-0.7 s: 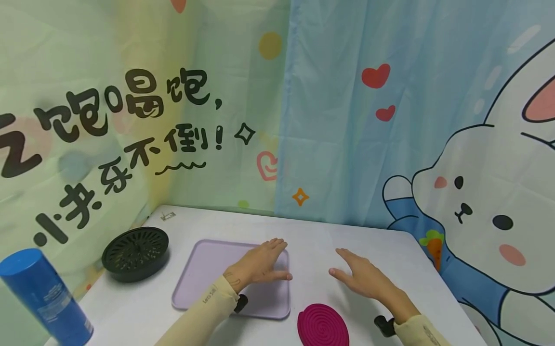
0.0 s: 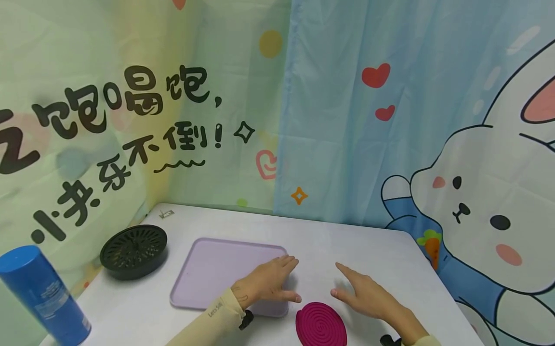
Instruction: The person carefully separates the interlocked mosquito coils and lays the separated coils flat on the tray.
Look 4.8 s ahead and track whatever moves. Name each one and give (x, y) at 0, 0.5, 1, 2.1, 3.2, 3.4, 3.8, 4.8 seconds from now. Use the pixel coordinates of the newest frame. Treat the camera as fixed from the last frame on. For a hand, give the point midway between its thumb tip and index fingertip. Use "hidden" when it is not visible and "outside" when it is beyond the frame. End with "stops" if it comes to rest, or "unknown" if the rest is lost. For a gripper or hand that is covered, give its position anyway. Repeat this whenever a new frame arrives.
left hand: (305, 276) (312, 290) (315, 303) (318, 319) stops
right hand: (338, 276) (336, 292) (332, 306) (332, 322) (328, 316) (328, 314) (328, 313) (326, 320)

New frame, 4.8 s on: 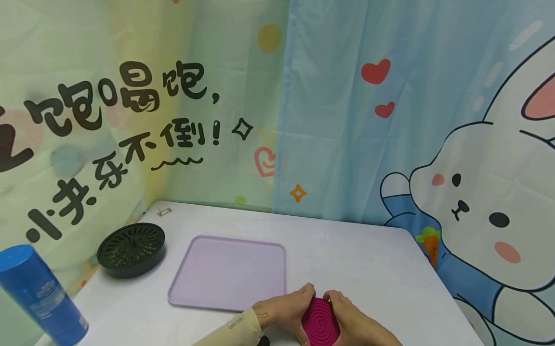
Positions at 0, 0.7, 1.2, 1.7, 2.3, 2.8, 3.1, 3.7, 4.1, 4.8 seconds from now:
magenta spiral mosquito coil: (319, 322) (320, 321) (321, 321) (321, 320) (322, 320) (321, 315) (323, 310) (324, 288) (325, 275) (324, 268)
magenta spiral mosquito coil: (321, 323) (322, 322) (323, 322) (322, 321) (323, 321) (323, 316) (324, 311) (326, 289) (327, 276) (326, 269)
left hand: (318, 319) (320, 319) (321, 316) (318, 309) (319, 303) (317, 298) (317, 292) (316, 272) (315, 269) (312, 264)
right hand: (325, 318) (325, 317) (328, 315) (333, 313) (336, 309) (338, 307) (340, 302) (343, 282) (344, 272) (344, 266)

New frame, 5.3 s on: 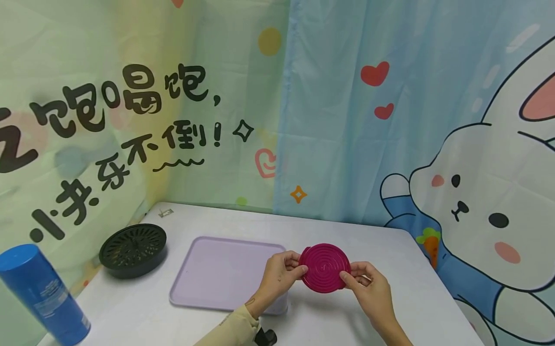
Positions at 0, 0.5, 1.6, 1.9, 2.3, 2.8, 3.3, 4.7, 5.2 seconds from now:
magenta spiral mosquito coil: (323, 267) (324, 267) (323, 266) (322, 266) (322, 265) (322, 264) (320, 262) (295, 255) (298, 255)

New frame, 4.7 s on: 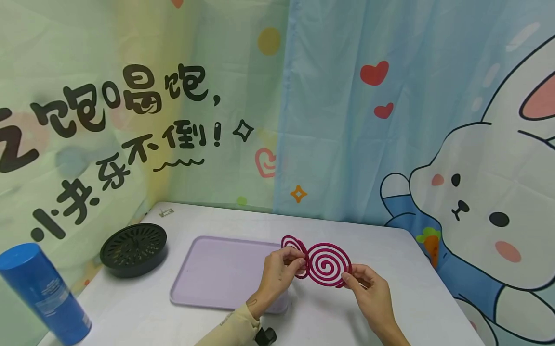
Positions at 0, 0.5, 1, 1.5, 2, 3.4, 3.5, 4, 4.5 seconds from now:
magenta spiral mosquito coil: (295, 255) (298, 254) (296, 254) (301, 252) (309, 254) (309, 255) (308, 255) (302, 253) (293, 252)
left hand: (311, 256) (311, 256) (312, 255) (310, 254) (309, 255) (299, 252) (298, 252) (290, 250) (280, 248)

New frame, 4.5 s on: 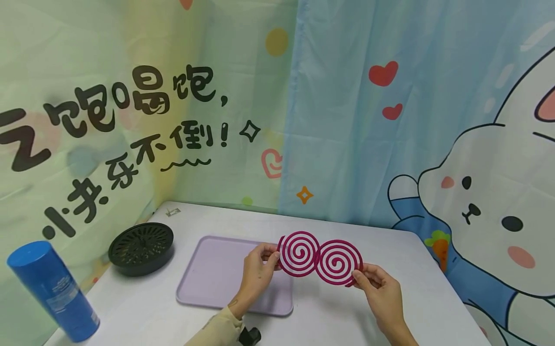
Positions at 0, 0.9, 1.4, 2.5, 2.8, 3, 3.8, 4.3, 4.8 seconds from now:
magenta spiral mosquito coil: (299, 254) (279, 250) (267, 251) (244, 253) (241, 255) (239, 256) (236, 258) (231, 260) (225, 266)
magenta spiral mosquito coil: (339, 262) (330, 260) (316, 261) (292, 264) (288, 264) (285, 265) (279, 267) (278, 268) (274, 269)
left hand: (286, 249) (266, 248) (254, 249) (232, 254) (229, 255) (228, 256) (224, 258) (221, 259) (215, 259)
right hand: (359, 264) (351, 260) (338, 261) (312, 263) (308, 263) (305, 264) (300, 266) stops

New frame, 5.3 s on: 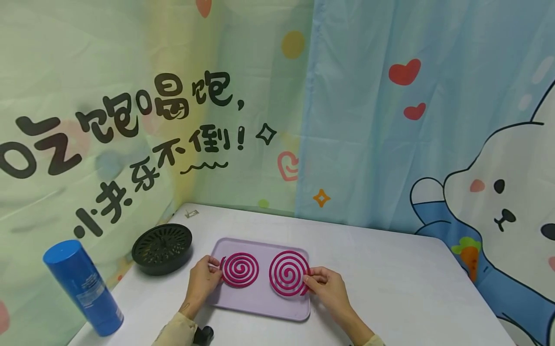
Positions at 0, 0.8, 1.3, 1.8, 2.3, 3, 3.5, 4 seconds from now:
magenta spiral mosquito coil: (289, 274) (287, 276) (285, 275) (283, 275) (282, 275) stops
left hand: (228, 266) (251, 265) (267, 269) (259, 265) (261, 264) (271, 270) stops

